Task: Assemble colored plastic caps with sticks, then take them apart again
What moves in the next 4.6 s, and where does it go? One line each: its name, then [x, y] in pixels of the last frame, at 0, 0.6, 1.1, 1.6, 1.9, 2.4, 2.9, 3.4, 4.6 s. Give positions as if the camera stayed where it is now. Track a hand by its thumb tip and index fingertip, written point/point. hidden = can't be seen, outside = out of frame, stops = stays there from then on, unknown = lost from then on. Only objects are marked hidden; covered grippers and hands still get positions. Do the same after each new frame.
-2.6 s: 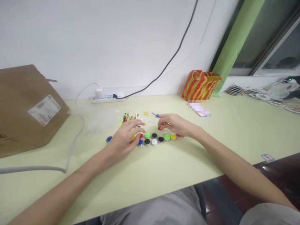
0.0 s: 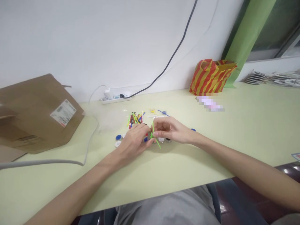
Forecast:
green round cap: [152, 134] [143, 128] [136, 123] [142, 126] [169, 116] [173, 128] [174, 129] [174, 132] [174, 132]
green plastic sticks: [155, 137] [151, 114] hidden hidden hidden hidden hidden hidden hidden
left hand: [153, 137]/[151, 137] [145, 130]/[141, 132] [140, 125]/[135, 127] [148, 129]/[142, 129] [147, 130]/[151, 126] [159, 149]/[168, 141] [159, 149]/[168, 141] [158, 147]/[169, 138] [132, 116]/[136, 119]
right hand: [151, 138]/[159, 135] [152, 122]/[155, 124] [137, 115]/[136, 118] [143, 126]/[143, 126] [171, 115]/[170, 118] [177, 126]/[176, 128] [179, 128]/[179, 131] [173, 120]/[175, 123] [131, 121]/[129, 121]

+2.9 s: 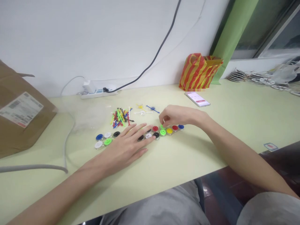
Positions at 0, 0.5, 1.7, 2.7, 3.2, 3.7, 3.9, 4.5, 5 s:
white round cap: [142, 113] [142, 113] hidden [116, 115] [113, 116] [121, 122] [118, 124] [115, 117] [119, 120]
white plastic sticks: [138, 113] [138, 113] hidden [111, 113] [108, 109] [116, 113] [118, 111] hidden hidden
left hand: [146, 149]/[155, 140] [145, 147]/[157, 136] [112, 114]/[118, 117] [116, 117]/[108, 115] [115, 117]/[111, 114] [124, 126]/[119, 124] [120, 125]/[118, 127] [117, 121]/[110, 114] [123, 124]/[117, 109]
right hand: [167, 126]/[167, 128] [161, 117]/[163, 121] [112, 120]/[109, 120] [108, 114]/[112, 115] [105, 116]/[112, 114] [116, 123]/[121, 121] [120, 119]/[124, 118] [116, 115]/[115, 118] [117, 120]/[119, 122]

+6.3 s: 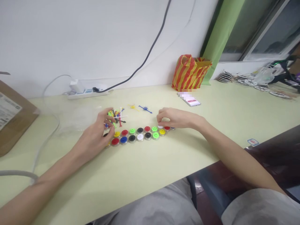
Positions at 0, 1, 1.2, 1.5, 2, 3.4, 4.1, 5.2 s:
blue round cap: [145, 109] [145, 109] [145, 109] [145, 109] [145, 109] [125, 96] [100, 118] [85, 117]
blue plastic sticks: [142, 108] [142, 108] [142, 108] [142, 108] [142, 108] [123, 99] [92, 112] [87, 115]
left hand: [116, 127]/[113, 110] [117, 129]/[116, 112] [117, 128]/[116, 111] [118, 129]/[116, 112] [117, 129]/[116, 112] [112, 125]/[116, 114] [99, 116]/[104, 111] [96, 117]/[94, 115]
right hand: [161, 125]/[164, 128] [162, 125]/[161, 129] [166, 125]/[164, 126] [169, 128]/[168, 125] [175, 126]/[178, 127] [121, 94]/[118, 98] [89, 114]/[95, 117] [85, 119]/[79, 123]

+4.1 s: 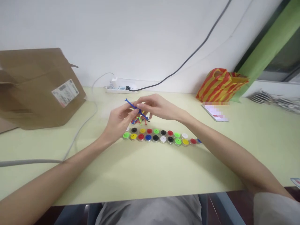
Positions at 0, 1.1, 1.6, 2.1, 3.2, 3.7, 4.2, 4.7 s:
blue round cap: [139, 112] [132, 108] [143, 124] [136, 109] [188, 125] [192, 133] [192, 134] hidden
blue plastic sticks: [133, 106] [131, 107] [141, 109] hidden hidden hidden hidden hidden
left hand: [139, 110]/[141, 107] [139, 110]/[135, 108] [147, 128]/[147, 125] [141, 112]/[134, 110] [147, 128]/[152, 118] [145, 123]/[151, 116] [143, 122]/[148, 116] [140, 141]/[154, 126]
right hand: [136, 107]/[137, 110] [135, 110]/[130, 112] [144, 109]/[148, 114] [139, 115]/[135, 112] [189, 125]/[189, 126] [193, 133]/[194, 133] [189, 128]/[189, 130] [182, 147]/[170, 128]

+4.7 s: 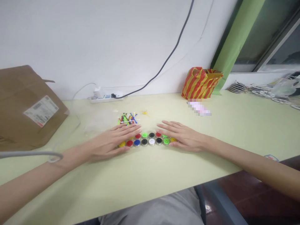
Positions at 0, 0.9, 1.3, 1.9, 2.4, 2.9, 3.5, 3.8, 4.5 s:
yellow plastic sticks: [147, 115] [147, 115] [147, 115] [147, 115] [147, 115] [147, 115] [147, 115] [147, 115] [141, 111]
left hand: [128, 149]/[141, 131] [138, 147]/[151, 136] [139, 147]/[151, 135] [139, 147]/[152, 136] [139, 144]/[152, 133] [138, 148]/[151, 141] [137, 145]/[149, 139] [127, 132]/[137, 122] [125, 130]/[133, 118]
right hand: [169, 146]/[157, 131] [164, 148]/[149, 139] [164, 146]/[149, 139] [164, 145]/[149, 138] [159, 135]/[151, 133] [157, 141]/[152, 143] [159, 136]/[152, 137] [165, 118]/[158, 113] [148, 111]/[144, 111]

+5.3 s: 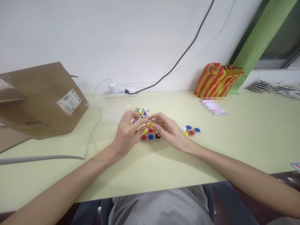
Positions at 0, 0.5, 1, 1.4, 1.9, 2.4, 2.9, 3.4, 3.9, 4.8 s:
yellow round cap: [150, 124] [151, 126] [151, 125] [151, 124] [151, 128] [153, 130] [153, 130] [137, 117] [138, 121] [193, 114]
yellow plastic sticks: [148, 123] [149, 123] [151, 123] [152, 123] [151, 127] [154, 124] [156, 121] [160, 103] hidden hidden
left hand: [146, 124]/[147, 124] [149, 127]/[149, 132] [151, 128]/[148, 137] [150, 129]/[151, 126] [152, 132]/[154, 128] [152, 132]/[150, 134] [150, 130]/[147, 135] [139, 120]/[136, 121] [144, 125]/[135, 128] [141, 123]/[145, 116]
right hand: [152, 125]/[148, 120] [154, 127]/[147, 124] [155, 126]/[152, 130] [158, 123]/[155, 126] [154, 130]/[149, 131] [156, 129]/[159, 133] [156, 126]/[161, 128] [160, 104]/[160, 107] [135, 122]/[138, 123] [197, 113]/[194, 116]

